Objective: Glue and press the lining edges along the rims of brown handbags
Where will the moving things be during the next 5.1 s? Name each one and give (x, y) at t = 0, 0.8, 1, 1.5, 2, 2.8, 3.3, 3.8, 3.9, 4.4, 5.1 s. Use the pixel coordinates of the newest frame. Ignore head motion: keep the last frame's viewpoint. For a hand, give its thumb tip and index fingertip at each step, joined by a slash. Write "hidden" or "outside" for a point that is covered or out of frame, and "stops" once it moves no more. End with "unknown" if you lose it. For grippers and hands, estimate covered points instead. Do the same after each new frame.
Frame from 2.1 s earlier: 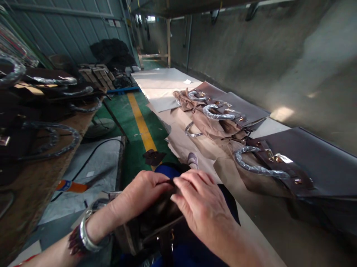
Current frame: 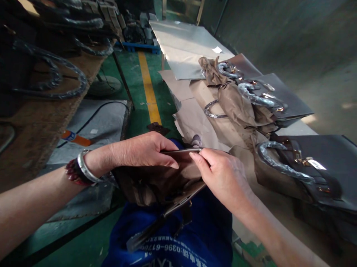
brown leather handbag with fabric lining: (163, 182) (161, 176) (160, 176) (161, 178) (161, 180) (165, 181) (166, 181) (166, 185) (166, 187) (175, 175) (203, 202)
left hand: (178, 166)/(181, 164) (172, 138)/(174, 154) (174, 134)/(174, 159) (180, 157)/(182, 158) (184, 157)/(184, 161) (183, 158)/(185, 157) (184, 162)/(187, 162) unknown
right hand: (194, 154)/(201, 166) (191, 151)/(197, 160) (190, 150)/(196, 158) (193, 150)/(198, 157) (191, 150)/(199, 156) (202, 152)/(208, 154) (201, 150)/(200, 144) (200, 151)/(200, 155) (201, 151)/(201, 156) (189, 202)/(187, 202) (221, 191)/(229, 202)

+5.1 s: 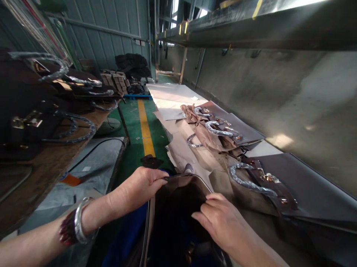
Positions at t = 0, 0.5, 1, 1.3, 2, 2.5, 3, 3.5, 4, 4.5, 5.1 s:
brown leather handbag with fabric lining: (178, 221) (169, 229) (162, 221) (156, 216) (152, 214) (155, 218) (156, 217) (157, 217) (167, 211) (171, 216) (171, 222)
left hand: (165, 178)/(169, 181) (165, 180)/(172, 183) (164, 174)/(170, 178) (164, 173)/(168, 178) (164, 172)/(170, 177) (165, 175)/(172, 180) (170, 177)/(175, 178) (168, 175)/(173, 180) (170, 173)/(171, 181) (166, 173)/(168, 177) (164, 173)/(167, 176)
right hand: (194, 209)/(203, 220) (180, 184)/(178, 176) (182, 180)/(180, 179) (176, 178)/(176, 165) (174, 175)/(174, 177) (174, 175)/(179, 183) (176, 173)/(179, 179) (176, 174)/(178, 182) (175, 177)/(181, 177) (187, 182)/(188, 186) (186, 185)/(188, 192)

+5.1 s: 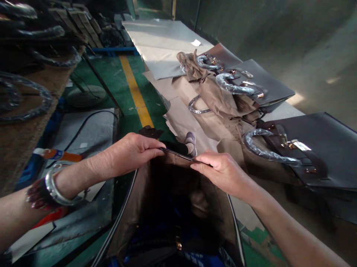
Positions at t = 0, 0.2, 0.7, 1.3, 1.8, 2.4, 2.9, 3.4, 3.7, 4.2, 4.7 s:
brown leather handbag with fabric lining: (177, 206) (180, 201) (174, 196) (159, 192) (158, 193) (157, 195) (166, 188) (170, 192) (170, 199) (168, 197) (170, 196)
left hand: (163, 151)/(168, 153) (167, 151)/(170, 153) (168, 148)/(171, 151) (165, 146)/(169, 152) (164, 149)/(172, 151) (165, 149)/(170, 152) (171, 149)/(170, 156) (179, 150)/(183, 154) (179, 151)/(184, 154) (180, 151)/(184, 155) (179, 152)/(181, 158)
right hand: (193, 163)/(195, 170) (195, 160)/(200, 169) (188, 153)/(184, 143) (181, 146)/(177, 143) (180, 146)/(180, 148) (179, 145)/(180, 139) (179, 146)/(177, 151) (187, 152)/(183, 151) (188, 152)/(184, 153) (186, 154)/(183, 151) (191, 156)/(196, 165)

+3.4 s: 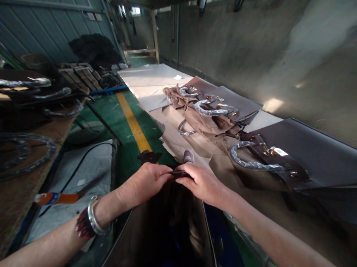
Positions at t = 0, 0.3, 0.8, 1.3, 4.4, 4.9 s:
brown leather handbag with fabric lining: (166, 222) (167, 230) (165, 229) (166, 227) (160, 224) (164, 213)
left hand: (170, 176)/(175, 178) (171, 177)/(177, 178) (171, 177)/(177, 179) (171, 178)/(174, 183) (93, 215)/(100, 219) outside
right hand: (178, 177)/(175, 176) (179, 176)/(175, 178) (177, 178)/(175, 176) (183, 180)/(189, 188) (196, 199)/(215, 218) (191, 191)/(201, 206)

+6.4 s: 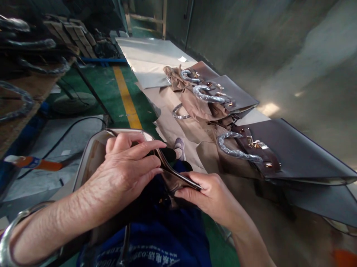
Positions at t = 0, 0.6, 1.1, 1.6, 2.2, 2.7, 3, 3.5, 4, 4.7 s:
brown leather handbag with fabric lining: (137, 197) (148, 200) (160, 188) (162, 183) (167, 182) (169, 182) (169, 182) (168, 182) (162, 180) (163, 181)
left hand: (157, 165)/(160, 169) (173, 168)/(169, 169) (171, 155)/(170, 157) (173, 149)/(171, 150) (176, 148)/(173, 150) (179, 148)/(174, 151) (180, 148)/(174, 150) (176, 151)/(172, 151) (165, 142)/(156, 146) (165, 139)/(154, 143)
right hand: (175, 192)/(177, 189) (188, 182)/(203, 196) (198, 177)/(208, 191) (196, 176)/(204, 189) (198, 197)/(194, 179) (205, 184)/(205, 196) (182, 172)/(190, 175) (184, 165)/(194, 178) (182, 169)/(195, 182) (174, 168)/(185, 178)

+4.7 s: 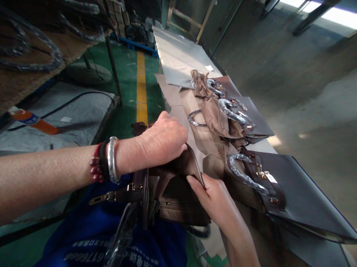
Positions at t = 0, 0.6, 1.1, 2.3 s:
right hand: (187, 176)/(193, 188) (191, 162)/(195, 176) (188, 163)/(192, 169) (188, 163)/(197, 175)

